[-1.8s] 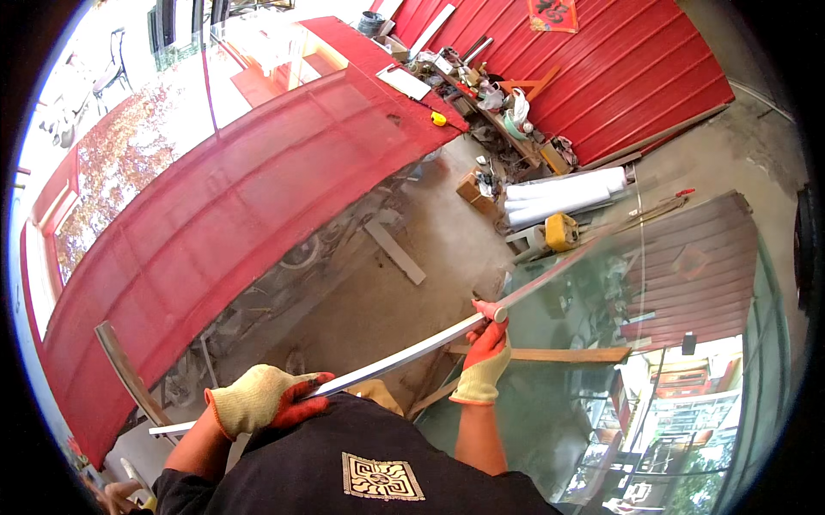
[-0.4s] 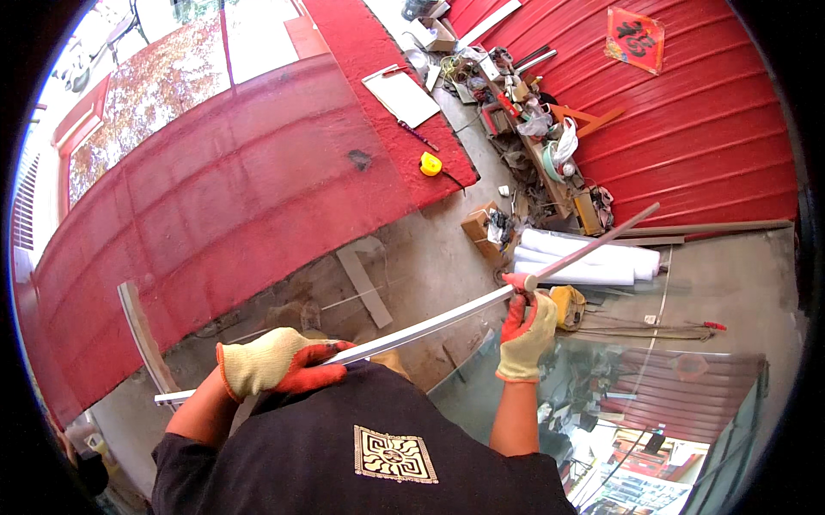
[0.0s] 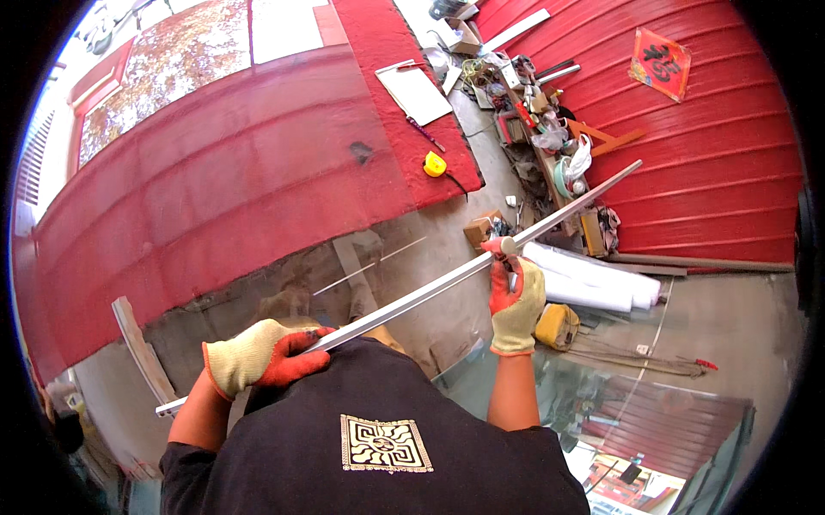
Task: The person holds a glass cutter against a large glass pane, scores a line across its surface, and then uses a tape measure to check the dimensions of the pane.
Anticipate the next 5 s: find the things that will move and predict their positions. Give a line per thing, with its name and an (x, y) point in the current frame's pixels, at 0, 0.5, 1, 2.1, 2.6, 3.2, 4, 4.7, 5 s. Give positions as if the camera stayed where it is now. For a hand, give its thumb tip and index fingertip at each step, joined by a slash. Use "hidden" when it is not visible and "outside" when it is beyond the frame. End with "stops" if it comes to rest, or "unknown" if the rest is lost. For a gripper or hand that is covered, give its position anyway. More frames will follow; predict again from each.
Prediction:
T-shaped aluminum glass cutter: (425, 291) (464, 269) (426, 286) (339, 331) (342, 341) (348, 350) (370, 341) (386, 333) (388, 331)
left hand: (328, 362)/(329, 335) (387, 354)/(378, 339) (370, 391)/(360, 369) (288, 424)/(290, 413) (291, 427)/(295, 420) (297, 427)/(304, 422) (305, 425)/(306, 420) (313, 418)/(308, 417) (313, 416)/(309, 414)
right hand: (501, 262)/(510, 254) (520, 234)/(525, 227) (473, 244)/(484, 230) (393, 296)/(399, 275) (392, 310)/(404, 289) (397, 314)/(405, 295) (413, 319)/(423, 298) (428, 314)/(439, 293) (431, 312)/(441, 292)

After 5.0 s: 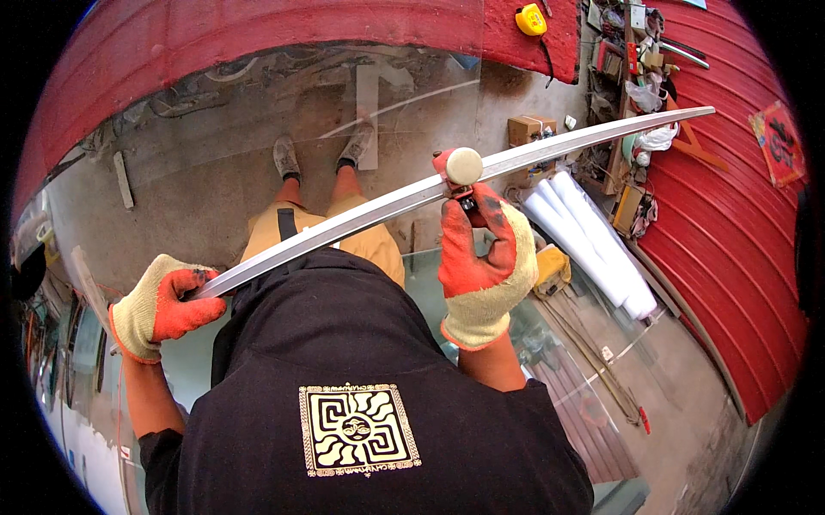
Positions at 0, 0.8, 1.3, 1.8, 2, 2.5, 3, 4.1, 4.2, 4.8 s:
T-shaped aluminum glass cutter: (363, 215) (368, 210) (365, 207) (364, 206) (363, 206) (363, 205) (364, 205) (370, 222) (372, 223) (381, 221)
left hand: (214, 310)/(214, 300) (221, 307)/(213, 297) (220, 309)/(211, 295) (218, 306)/(217, 293) (219, 305)/(214, 293) (220, 305)/(214, 291) (221, 303)/(218, 288) (231, 307)/(227, 302) stops
right hand: (444, 214)/(478, 192) (449, 208)/(482, 187) (444, 204)/(478, 186) (446, 204)/(480, 186) (446, 205)/(480, 185) (446, 203)/(480, 180) (449, 201)/(481, 182) (491, 199)/(453, 226) (490, 202)/(453, 227) (492, 207)/(456, 221)

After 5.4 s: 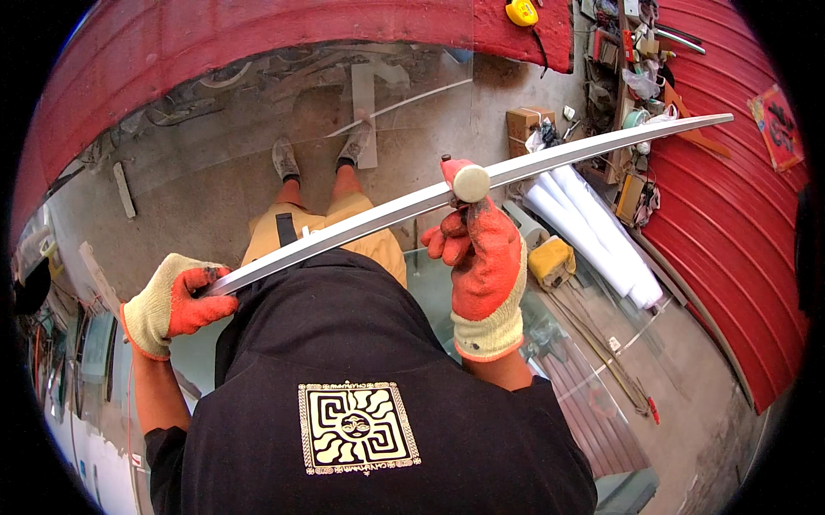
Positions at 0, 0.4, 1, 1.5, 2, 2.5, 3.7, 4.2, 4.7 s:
T-shaped aluminum glass cutter: (374, 219) (370, 218) (362, 214) (352, 225) (347, 231) (343, 230) (310, 219) (295, 196) (332, 173)
left hand: (234, 308)/(228, 291) (230, 306)/(225, 290) (225, 302)/(224, 287) (228, 301)/(231, 289) (226, 303)/(231, 290) (222, 305)/(226, 289) (211, 300)/(209, 275) (218, 298)/(213, 275) (256, 296)/(244, 272)
right hand: (482, 202)/(450, 224) (479, 201)/(447, 225) (472, 194)/(442, 173) (492, 194)/(449, 171) (484, 203)/(444, 183) (478, 202)/(438, 181) (400, 204)/(395, 205) (410, 144)/(388, 167) (459, 102)/(414, 83)

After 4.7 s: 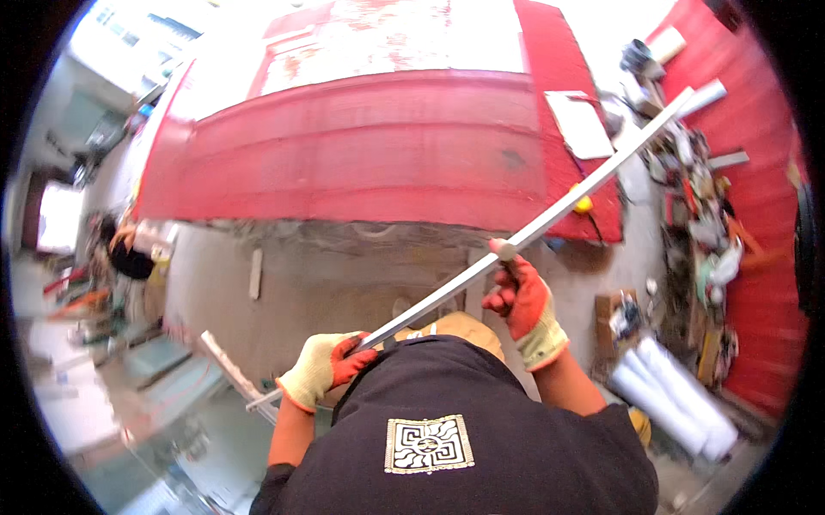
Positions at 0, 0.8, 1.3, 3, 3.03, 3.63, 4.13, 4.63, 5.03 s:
T-shaped aluminum glass cutter: (447, 291) (305, 321) (219, 319) (113, 254) (112, 252) (90, 219) (78, 208) (101, 211) (130, 206)
left hand: (373, 356)/(370, 341) (287, 370)/(286, 352) (215, 363)/(217, 349) (117, 285)/(116, 280) (116, 284)/(116, 279) (91, 243)/(96, 242) (79, 216)/(85, 210) (92, 200)/(100, 193) (118, 188)/(121, 183)
right hand: (517, 257)/(497, 248) (365, 247)/(353, 233) (240, 260)/(233, 246) (111, 212)/(114, 213) (112, 211)/(114, 214) (119, 232)/(124, 239) (131, 272)/(138, 277) (130, 272)/(140, 272) (147, 263)/(147, 268)

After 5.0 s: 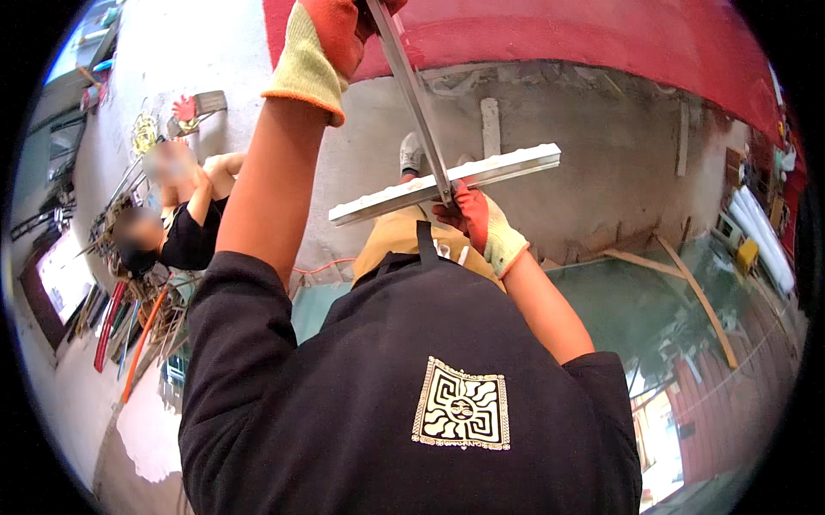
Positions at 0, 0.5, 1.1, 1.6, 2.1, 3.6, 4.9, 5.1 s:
T-shaped aluminum glass cutter: (387, 32) (424, 37) (430, 34) (422, 40) (542, 43) outside outside outside
right hand: (460, 177)/(440, 191) (465, 169)/(443, 176) (462, 176)/(442, 183) (463, 179)/(443, 184) (546, 171)/(538, 162) (454, 180)/(444, 180) (399, 184)/(388, 193) (398, 186)/(388, 192)

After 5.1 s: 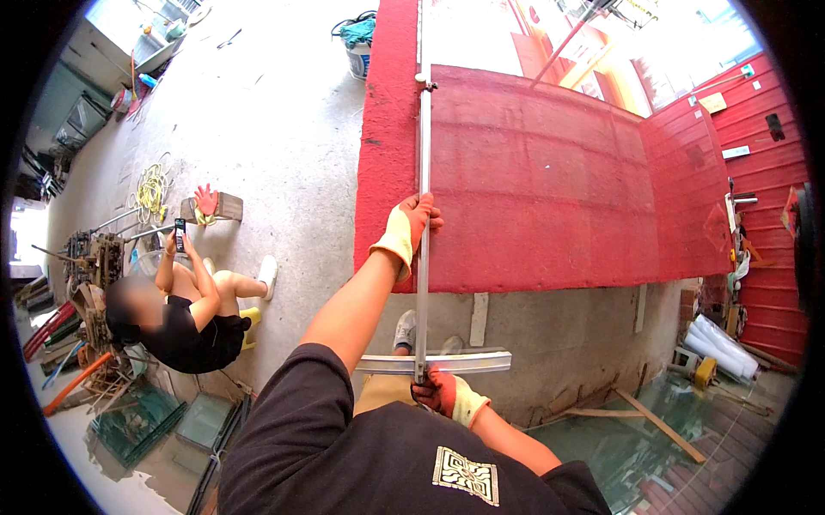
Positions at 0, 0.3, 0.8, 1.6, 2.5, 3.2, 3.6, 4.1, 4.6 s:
T-shaped aluminum glass cutter: (424, 187) (424, 186) (425, 183) (577, 188) (678, 220) (713, 233) (718, 231) (716, 230) (725, 231)
left hand: (431, 194)/(433, 200) (432, 194)/(432, 201) (435, 197)/(437, 204) (574, 208)/(574, 206) (672, 219)/(668, 226) (707, 228)/(703, 233) (714, 230)/(710, 234) (719, 235)/(712, 237) (733, 244)/(729, 246)
right hand: (429, 370)/(418, 373) (428, 370)/(417, 370) (430, 370)/(418, 371) (565, 343)/(553, 350) (671, 317)/(660, 324) (706, 303)/(699, 308) (716, 300)/(710, 303) (716, 302)/(712, 303) (715, 313)/(710, 313)

